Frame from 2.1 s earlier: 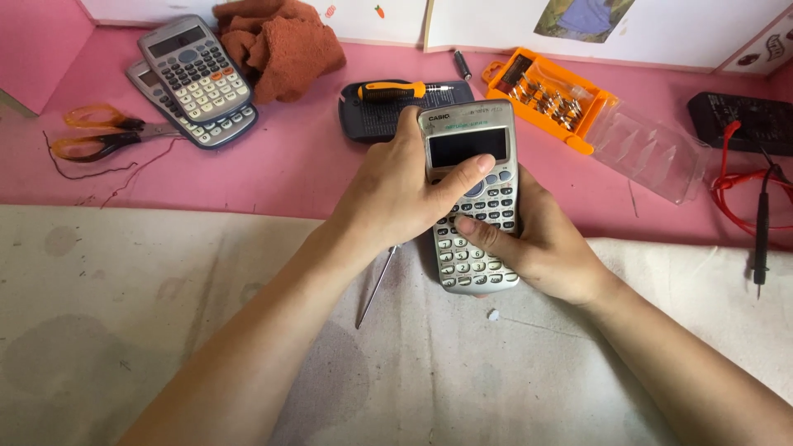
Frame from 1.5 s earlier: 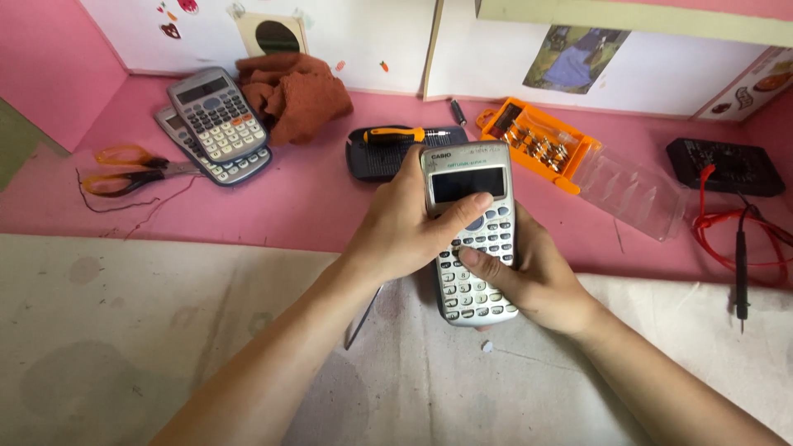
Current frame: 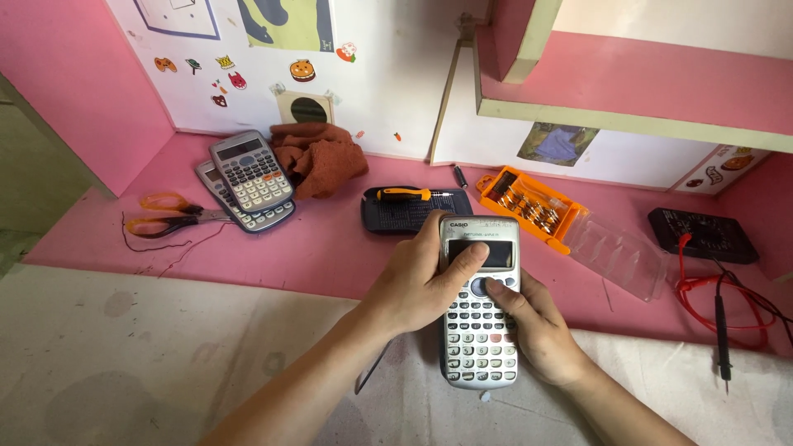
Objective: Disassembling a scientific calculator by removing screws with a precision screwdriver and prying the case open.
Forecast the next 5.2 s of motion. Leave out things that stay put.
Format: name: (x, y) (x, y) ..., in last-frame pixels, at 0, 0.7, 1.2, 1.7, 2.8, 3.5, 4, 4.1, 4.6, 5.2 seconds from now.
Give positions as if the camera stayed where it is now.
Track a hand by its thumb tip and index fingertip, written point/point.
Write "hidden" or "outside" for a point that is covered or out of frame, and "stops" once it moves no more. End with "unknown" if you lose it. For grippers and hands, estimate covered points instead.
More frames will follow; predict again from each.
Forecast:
left hand: (484, 248)/(461, 243) (482, 247)/(461, 244) (483, 248)/(462, 243) (480, 249)/(462, 241) (490, 260)/(459, 259) (480, 247)/(461, 246) (482, 250)/(455, 254) (482, 252)/(453, 257) (483, 254)/(453, 262) (480, 255)/(461, 253)
right hand: (491, 284)/(474, 270) (503, 285)/(476, 264) (501, 284)/(480, 262) (494, 287)/(477, 264) (497, 300)/(473, 285) (496, 291)/(475, 266) (493, 290)/(472, 267) (493, 290)/(471, 274) (491, 295)/(470, 278) (487, 289)/(460, 287)

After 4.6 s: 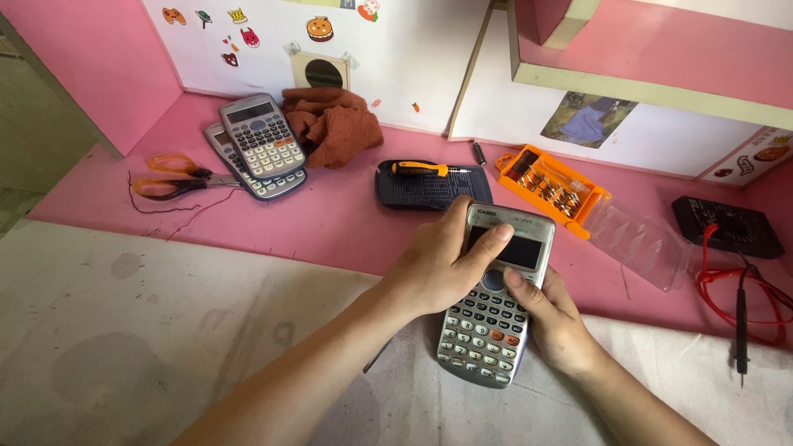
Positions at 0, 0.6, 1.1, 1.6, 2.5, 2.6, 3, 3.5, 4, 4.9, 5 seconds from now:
left hand: (508, 231)/(473, 239) (504, 232)/(481, 230) (507, 235)/(484, 229) (511, 239)/(483, 227) (509, 239)/(480, 225) (509, 239)/(478, 223) (509, 239)/(481, 225) (508, 235)/(484, 224) (510, 230)/(472, 234) (507, 220)/(482, 228) (506, 221)/(481, 229)
right hand: (509, 275)/(486, 256) (507, 268)/(477, 265) (501, 275)/(476, 279) (492, 272)/(473, 283) (487, 280)/(473, 292) (487, 281)/(472, 293) (485, 282)/(473, 294) (503, 293)/(477, 268) (500, 297)/(485, 268) (505, 280)/(493, 241) (505, 277)/(492, 241)

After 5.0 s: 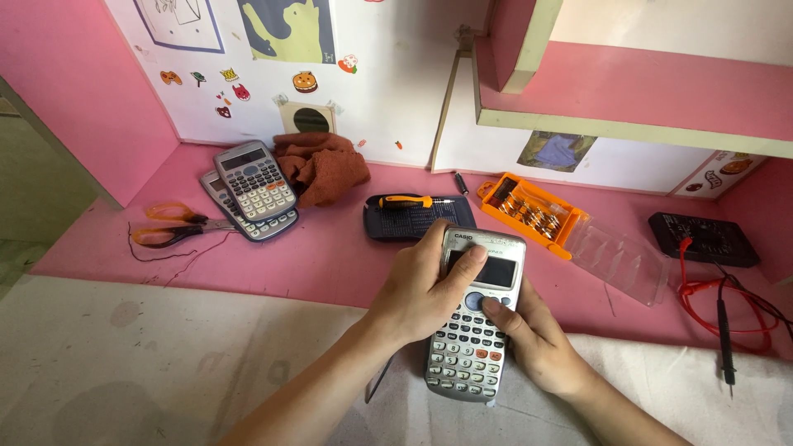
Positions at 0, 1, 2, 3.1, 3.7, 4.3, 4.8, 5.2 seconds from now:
left hand: (481, 251)/(461, 259) (481, 250)/(460, 259) (482, 254)/(454, 259) (482, 259)/(452, 247) (480, 257)/(453, 243) (480, 259)/(450, 242) (477, 261)/(443, 259) (477, 260)/(444, 258)
right hand: (489, 303)/(475, 268) (499, 289)/(474, 264) (473, 334)/(469, 279) (477, 335)/(469, 281) (473, 328)/(468, 278) (471, 326)/(468, 281) (467, 317)/(464, 276) (466, 320)/(465, 278)

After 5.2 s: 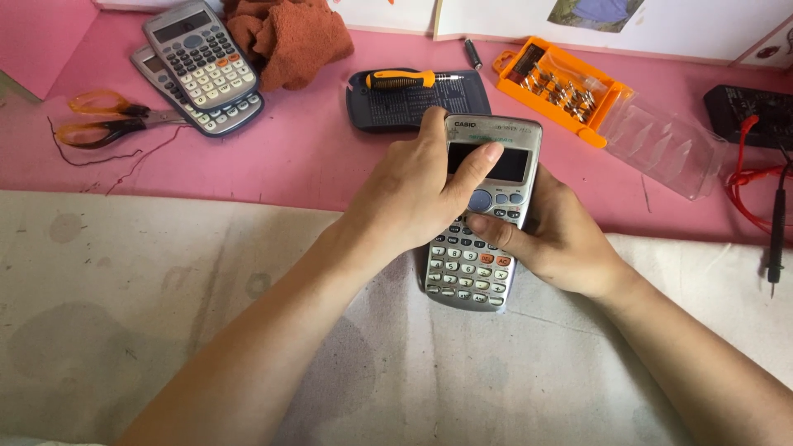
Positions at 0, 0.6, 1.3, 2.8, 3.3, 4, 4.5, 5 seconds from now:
left hand: (494, 148)/(450, 150) (506, 145)/(467, 130) (508, 146)/(464, 144) (503, 149)/(460, 149) (496, 153)/(450, 131) (497, 151)/(448, 129) (502, 148)/(450, 122) (500, 149)/(460, 142)
right hand: (475, 224)/(475, 175) (484, 221)/(484, 170) (515, 186)/(486, 168) (493, 197)/(477, 178) (475, 210)/(468, 193) (473, 215)/(468, 191) (483, 188)/(468, 190) (477, 233)/(480, 174)

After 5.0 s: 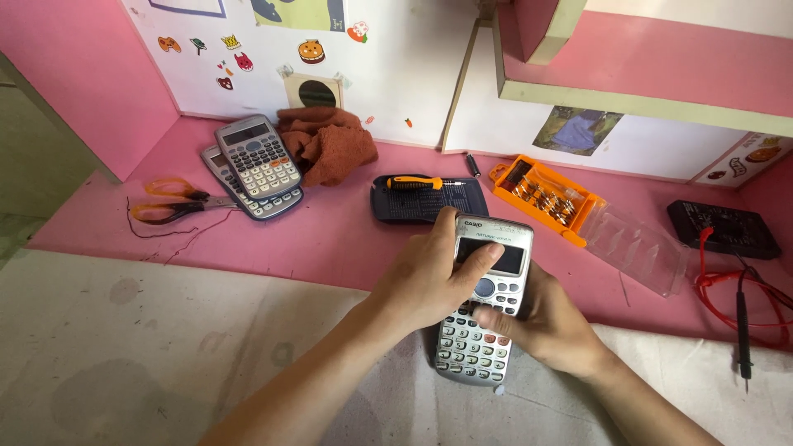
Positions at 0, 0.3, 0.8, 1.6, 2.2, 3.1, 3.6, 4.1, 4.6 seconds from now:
left hand: (495, 249)/(464, 239) (495, 247)/(460, 229) (495, 248)/(462, 238) (495, 248)/(460, 238) (489, 249)/(451, 249) (484, 251)/(445, 230) (482, 252)/(445, 233) (484, 256)/(442, 235) (490, 256)/(443, 242)
right hand: (478, 316)/(479, 264) (478, 311)/(477, 266) (481, 313)/(477, 266) (473, 322)/(476, 270) (475, 313)/(471, 269) (460, 319)/(466, 281) (458, 320)/(466, 283) (463, 324)/(469, 284) (474, 318)/(471, 273)

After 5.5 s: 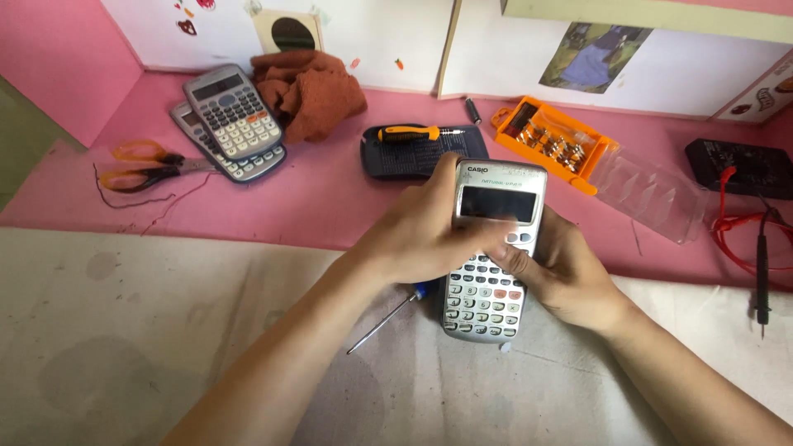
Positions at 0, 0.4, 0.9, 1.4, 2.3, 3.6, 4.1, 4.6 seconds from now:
silver Casio scientific calculator: (491, 250) (490, 230) (507, 235) (497, 219) (534, 243) (512, 217) (511, 222) (508, 236)
left hand: (510, 228)/(467, 199) (499, 199)/(478, 162) (482, 221)/(491, 157) (473, 207)/(485, 158) (509, 226)/(459, 160) (462, 193)/(470, 152) (458, 199)/(460, 165) (451, 260)/(474, 181)
right hand: (495, 249)/(480, 208) (526, 227)/(495, 215) (537, 200)/(509, 224) (523, 282)/(495, 210) (559, 316)/(526, 286) (488, 248)/(517, 194) (480, 256)/(514, 189) (522, 288)/(509, 204)

